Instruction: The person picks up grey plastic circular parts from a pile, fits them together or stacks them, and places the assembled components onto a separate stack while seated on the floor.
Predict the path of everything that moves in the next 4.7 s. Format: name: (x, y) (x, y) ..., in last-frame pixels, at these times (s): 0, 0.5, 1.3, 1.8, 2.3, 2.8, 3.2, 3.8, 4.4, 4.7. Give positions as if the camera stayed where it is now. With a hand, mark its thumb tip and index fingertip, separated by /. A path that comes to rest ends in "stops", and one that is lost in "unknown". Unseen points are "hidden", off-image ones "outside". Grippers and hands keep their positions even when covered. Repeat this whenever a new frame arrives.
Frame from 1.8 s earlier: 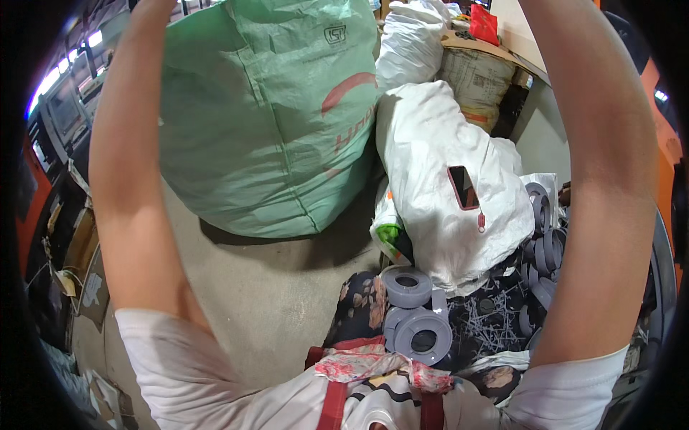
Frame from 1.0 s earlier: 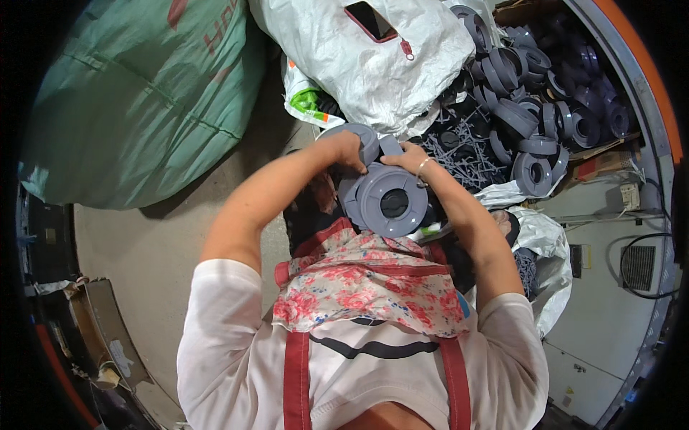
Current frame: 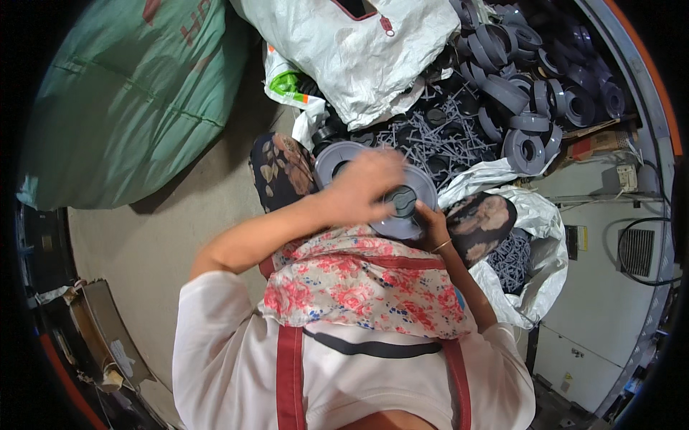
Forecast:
grey plastic ring: (403, 224) (421, 206) hidden hidden hidden hidden hidden hidden hidden hidden
grey plastic ring: (342, 168) (357, 174) hidden hidden hidden hidden hidden hidden hidden hidden
grey plastic ring: hidden hidden hidden (496, 88) (496, 88) (464, 95) (415, 114) (392, 122) hidden hidden
grey plastic ring: hidden hidden hidden (555, 136) (548, 129) (526, 124) (477, 145) (477, 145) hidden hidden
grey plastic ring: hidden hidden hidden hidden hidden hidden hidden (491, 37) (482, 75) (460, 95)
left hand: (387, 208)/(404, 172) (349, 166)/(324, 150) unknown
right hand: (417, 205)/(416, 194) (443, 193)/(424, 189) unknown

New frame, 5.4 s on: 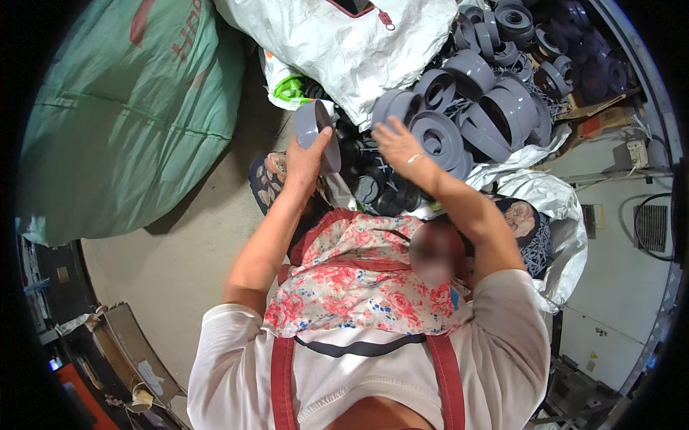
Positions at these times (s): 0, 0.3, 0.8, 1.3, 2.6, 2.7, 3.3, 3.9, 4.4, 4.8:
grey plastic ring: (318, 137) (315, 152) (339, 157) (380, 181) (396, 189) stops
grey plastic ring: (385, 112) (385, 112) (385, 112) (385, 112) (404, 103) (409, 106) (393, 106) (416, 177) (406, 175) (400, 191)
black plastic cap: hidden hidden (366, 154) (385, 182) (394, 190) stops
black plastic cap: hidden hidden hidden hidden hidden hidden (443, 143) (414, 179) (404, 184) (401, 196)
left hand: (328, 129)/(321, 131) (323, 146)/(318, 147) (331, 158)/(333, 158) (360, 175)/(366, 173) (400, 117)/(392, 106) (404, 119)/(396, 110) (391, 107)/(373, 97) (394, 158)/(399, 162) (394, 198)/(392, 177) (388, 201)/(389, 187)
right hand: (391, 155)/(383, 147) (394, 140)/(395, 134) (372, 148)/(376, 143) (385, 202)/(381, 160) (413, 209)/(408, 181) (413, 211)/(409, 182) (432, 153)/(450, 130) (409, 200)/(408, 160) (405, 182)/(399, 190) (394, 211)/(405, 179)

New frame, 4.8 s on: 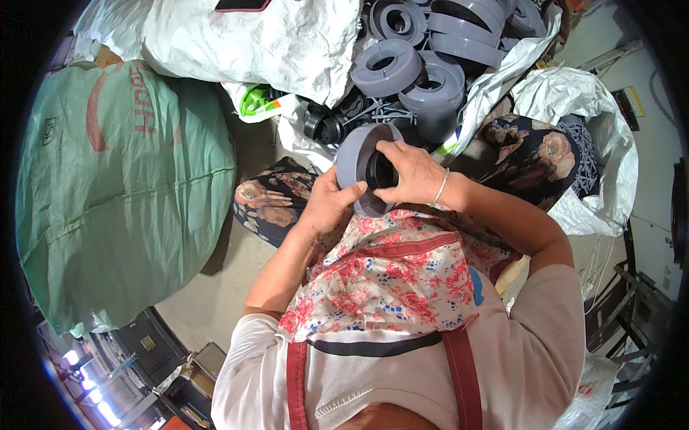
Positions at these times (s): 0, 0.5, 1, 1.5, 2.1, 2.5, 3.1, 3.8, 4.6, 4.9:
grey plastic ring: (370, 169) (367, 155) (397, 175) stops
grey plastic ring: (385, 67) (385, 67) (388, 66) (366, 95) (363, 122) (348, 113) (345, 146) stops
grey plastic ring: (433, 83) (433, 83) (433, 83) (433, 83) (433, 83) (433, 83) (388, 62) (327, 69) (351, 88) (344, 85)
black plastic cap: (382, 170) (378, 157) (405, 180) (405, 180) hidden hidden hidden hidden hidden hidden
black plastic cap: hidden hidden hidden (380, 96) (374, 125) (360, 113) (347, 122) (333, 132) hidden hidden
black plastic cap: hidden hidden hidden hidden hidden hidden hidden (410, 98) (366, 92) (365, 86)
left hand: (365, 184)/(365, 165) (369, 183)/(359, 153) (392, 110)/(385, 69) (346, 92)/(364, 92) (337, 120)/(353, 120) (344, 136)/(340, 114) (348, 99)/(344, 92) (335, 77)/(332, 76) (329, 91)/(344, 86) (345, 103)/(345, 90)
right hand: (381, 189)/(382, 148) (383, 145)/(385, 171) (435, 141)/(437, 127) (384, 119)/(391, 98) (389, 143)/(361, 106) (361, 107)/(369, 119) (390, 97)/(395, 62) (403, 100)/(408, 98) (382, 110)/(351, 75) (352, 93)/(369, 70)

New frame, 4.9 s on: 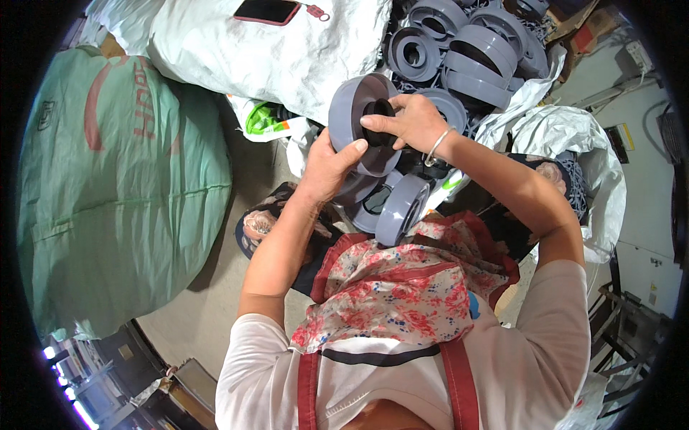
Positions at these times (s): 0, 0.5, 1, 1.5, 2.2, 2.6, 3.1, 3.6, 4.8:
grey plastic ring: (366, 124) (366, 131) (340, 136) (327, 137) stops
grey plastic ring: (440, 112) (440, 112) (430, 116) (373, 88) (384, 106) (390, 121) (350, 96) (329, 111) (314, 130)
grey plastic ring: (413, 54) (413, 54) (413, 54) (413, 54) (413, 54) (413, 54) (413, 54) (415, 71) (338, 64)
black plastic cap: (378, 123) (375, 132) (332, 137) hidden hidden hidden hidden hidden hidden
black plastic cap: hidden hidden hidden hidden (391, 104) (396, 121) (371, 112) hidden hidden
left hand: (361, 140)/(359, 124) (350, 141)/(355, 129) (364, 169)/(339, 126) (378, 98)/(376, 94) (366, 105)/(377, 103) (354, 109)/(374, 111) (372, 139)/(333, 98) (349, 116)/(345, 112) (369, 96)/(331, 71)
right hand: (367, 129)/(382, 105) (389, 150)/(363, 117) (422, 134)/(432, 98) (414, 115)/(416, 109) (400, 123)/(404, 103) (409, 140)/(380, 97) (377, 90)/(377, 107) (398, 95)/(410, 79) (423, 69)/(424, 65)

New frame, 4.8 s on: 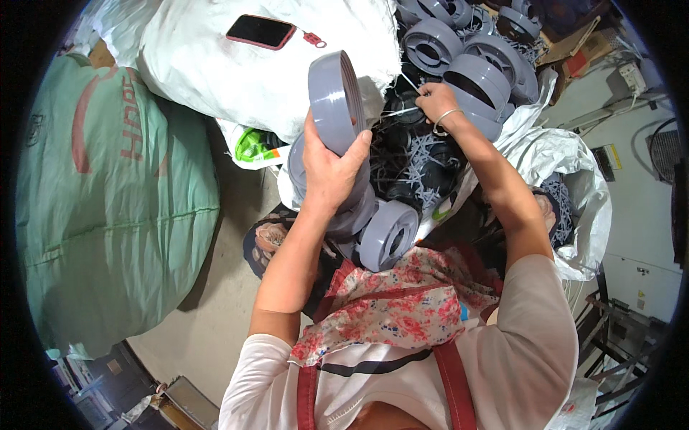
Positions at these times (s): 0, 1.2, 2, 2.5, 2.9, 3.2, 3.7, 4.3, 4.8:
grey plastic ring: (337, 103) (373, 130) (375, 135) (372, 140) (372, 146) (354, 139) (301, 167) (393, 234) (436, 224)
black plastic cap: (415, 102) (391, 125) (390, 128) (389, 135) (387, 145) (375, 133) (386, 176) (398, 230) (428, 222)
left hand: (366, 135)/(327, 105) (368, 142)/(366, 128) (377, 157)/(371, 134) (365, 159)/(363, 141) (354, 157)/(366, 139) (363, 168)/(352, 138) (320, 184)/(296, 144) (408, 290)/(424, 259) (334, 218)/(326, 206)
right hand: (415, 96)/(416, 91) (389, 148)/(391, 98) (400, 125)/(401, 139) (380, 161)/(399, 100) (394, 166)/(377, 115) (377, 160)/(387, 123) (348, 127)/(344, 157) (453, 172)/(400, 189) (431, 228)/(430, 210)

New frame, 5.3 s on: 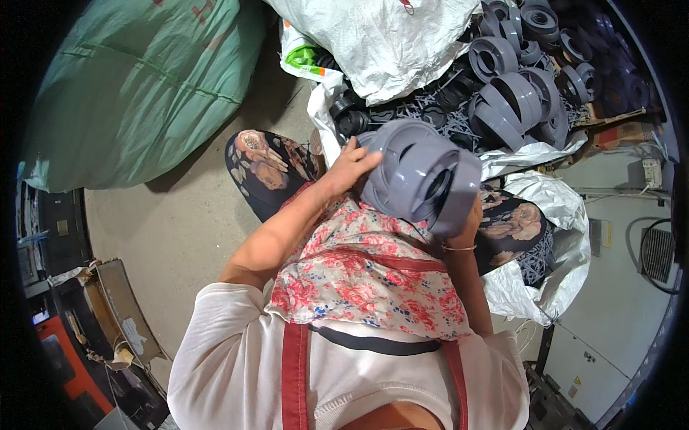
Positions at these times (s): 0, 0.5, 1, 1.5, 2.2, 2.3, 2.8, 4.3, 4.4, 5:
grey plastic ring: (456, 195) (475, 199) (621, 44) hidden hidden hidden hidden hidden hidden hidden
grey plastic ring: hidden hidden hidden hidden (531, 119) (533, 113) (434, 129) (375, 145) stops
grey plastic ring: hidden hidden hidden hidden (488, 132) (488, 132) (488, 132) (478, 140) (474, 139) (390, 126)
left hand: (375, 149)/(370, 146) (380, 157)/(378, 159) unknown
right hand: (461, 192)/(467, 176) (487, 200)/(477, 191) outside (269, 56)/(279, 38) (538, 125)/(545, 101) (543, 116)/(552, 96) (460, 101)/(471, 89) (494, 131)/(498, 127) (490, 129)/(494, 127) (412, 115)/(427, 91)

